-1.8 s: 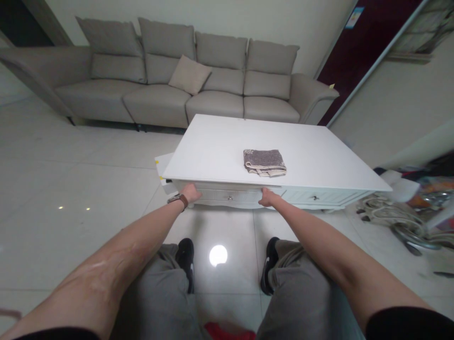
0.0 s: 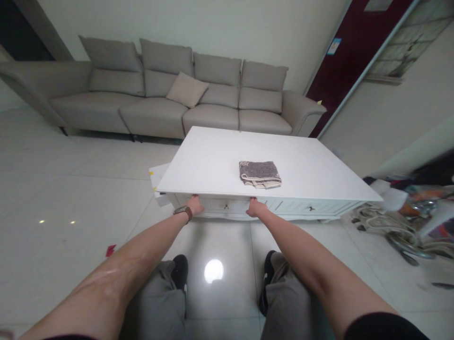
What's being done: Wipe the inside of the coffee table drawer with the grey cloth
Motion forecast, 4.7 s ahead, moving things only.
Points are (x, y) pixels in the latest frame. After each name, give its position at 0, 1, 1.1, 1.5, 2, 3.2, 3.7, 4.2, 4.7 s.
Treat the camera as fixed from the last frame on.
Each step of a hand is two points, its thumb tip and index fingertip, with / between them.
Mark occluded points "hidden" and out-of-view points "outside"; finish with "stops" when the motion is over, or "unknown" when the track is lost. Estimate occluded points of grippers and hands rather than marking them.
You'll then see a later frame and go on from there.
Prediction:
white wooden drawer: (225, 206) (225, 206) (224, 208) (230, 208) (232, 206) (236, 207) (227, 208) stops
left hand: (202, 208)/(198, 199) (209, 216)/(215, 203) (211, 217)/(218, 205) (222, 221)/(229, 208) (227, 219)/(229, 209) (233, 215)/(233, 210) (219, 208)/(228, 198) (219, 207)/(226, 199) (220, 205)/(223, 202)
right hand: (248, 211)/(250, 199) (248, 217)/(246, 215) (250, 217)/(247, 215) (250, 218)/(247, 216) (256, 218)/(252, 216) (257, 210)/(251, 198) (255, 208)/(251, 197) (253, 206)/(252, 200) (256, 209)/(253, 202)

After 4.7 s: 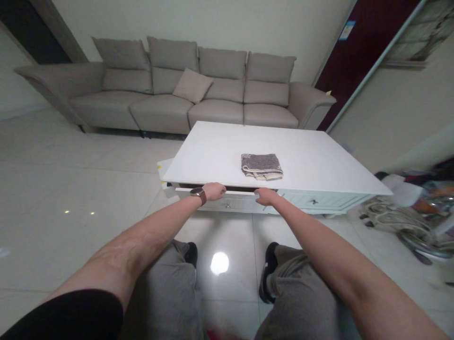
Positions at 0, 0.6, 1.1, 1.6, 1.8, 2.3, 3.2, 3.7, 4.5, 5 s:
white wooden drawer: (228, 200) (227, 203) (228, 203) (228, 204) (228, 205) (228, 208) (228, 213) (227, 220) (223, 221) (223, 221)
folded grey cloth: (261, 165) (261, 165) (261, 165) (261, 165) (261, 165) (261, 165) (261, 165) (261, 165) (261, 164) (263, 175)
left hand: (222, 195)/(225, 192) (226, 197)/(223, 197) (226, 201)/(222, 200) (226, 208)/(220, 206) (226, 212)/(219, 208) (223, 220)/(219, 216) (221, 231)/(216, 225) (218, 252)/(215, 242) (247, 223)/(243, 218) (248, 232)/(247, 223)
right hand: (257, 200)/(254, 194) (260, 203)/(257, 201) (261, 206)/(259, 204) (252, 208)/(260, 206) (252, 212)/(261, 208) (254, 222)/(264, 219) (257, 232)/(267, 227) (260, 250)/(268, 246) (257, 189)/(253, 167) (263, 187)/(256, 181)

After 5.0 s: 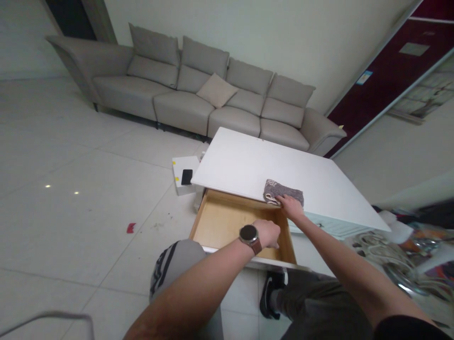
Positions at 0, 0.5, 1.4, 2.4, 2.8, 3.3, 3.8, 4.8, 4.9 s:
folded grey cloth: (284, 195) (273, 222) (270, 220) stops
left hand: (279, 249)/(274, 239) (265, 219)/(263, 208) (264, 208)/(262, 205) (263, 202)/(261, 198) (262, 202)/(259, 196) (262, 199)/(260, 202) stops
right hand: (283, 206)/(275, 199) (283, 217)/(280, 207) (271, 212)/(270, 206) (265, 216)/(264, 211) (266, 217)/(265, 212) (266, 217)/(265, 213) (266, 219)/(264, 214) stops

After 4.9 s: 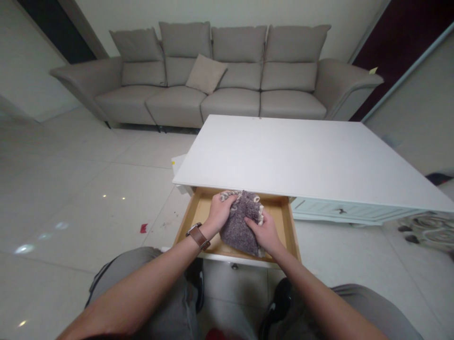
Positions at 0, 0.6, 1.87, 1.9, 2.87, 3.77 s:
folded grey cloth: (242, 222) (247, 218) (249, 224) (248, 225) (253, 222) (243, 220)
left hand: (237, 196)/(239, 199) (240, 196)/(241, 199) (245, 215)/(246, 207) (244, 215)/(245, 207) (245, 217)/(242, 211) (250, 226)/(250, 209)
right hand: (246, 218)/(246, 213) (257, 208)/(259, 203) (259, 217)/(263, 205) (257, 220)/(262, 206) unknown

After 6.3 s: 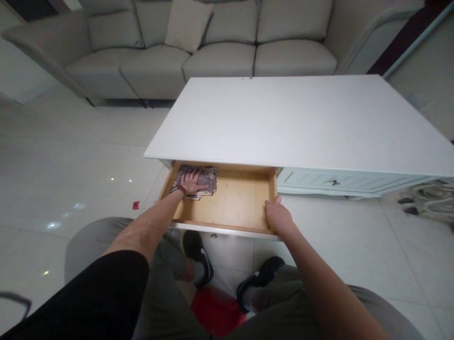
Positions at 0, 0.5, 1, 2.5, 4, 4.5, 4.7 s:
folded grey cloth: (196, 181) (197, 182) (197, 184) (199, 184) (252, 189) (253, 199) (252, 208)
left hand: (207, 186)/(199, 171) (208, 188)/(199, 171) (211, 189)/(198, 175) (213, 189)/(200, 174) (261, 195)/(259, 179) (259, 212)/(261, 196) (254, 224)/(260, 208)

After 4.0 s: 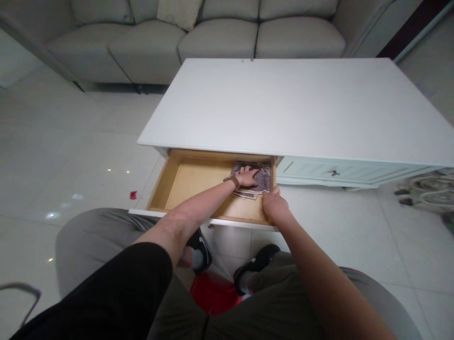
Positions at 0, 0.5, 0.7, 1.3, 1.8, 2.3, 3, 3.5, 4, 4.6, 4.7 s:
folded grey cloth: (251, 178) (251, 188) (250, 197) (228, 191) (190, 189) (194, 174) (213, 172) (252, 177) (251, 191) (244, 197) (231, 194)
left hand: (260, 184)/(258, 168) (257, 200)/(259, 185) (252, 212)/(259, 197) (220, 206)/(232, 187) (178, 200)/(198, 185) (188, 182)/(200, 170) (207, 183)/(217, 169) (253, 188)/(264, 174) (247, 207)/(263, 192) (238, 208)/(253, 197) (225, 204)/(240, 192)

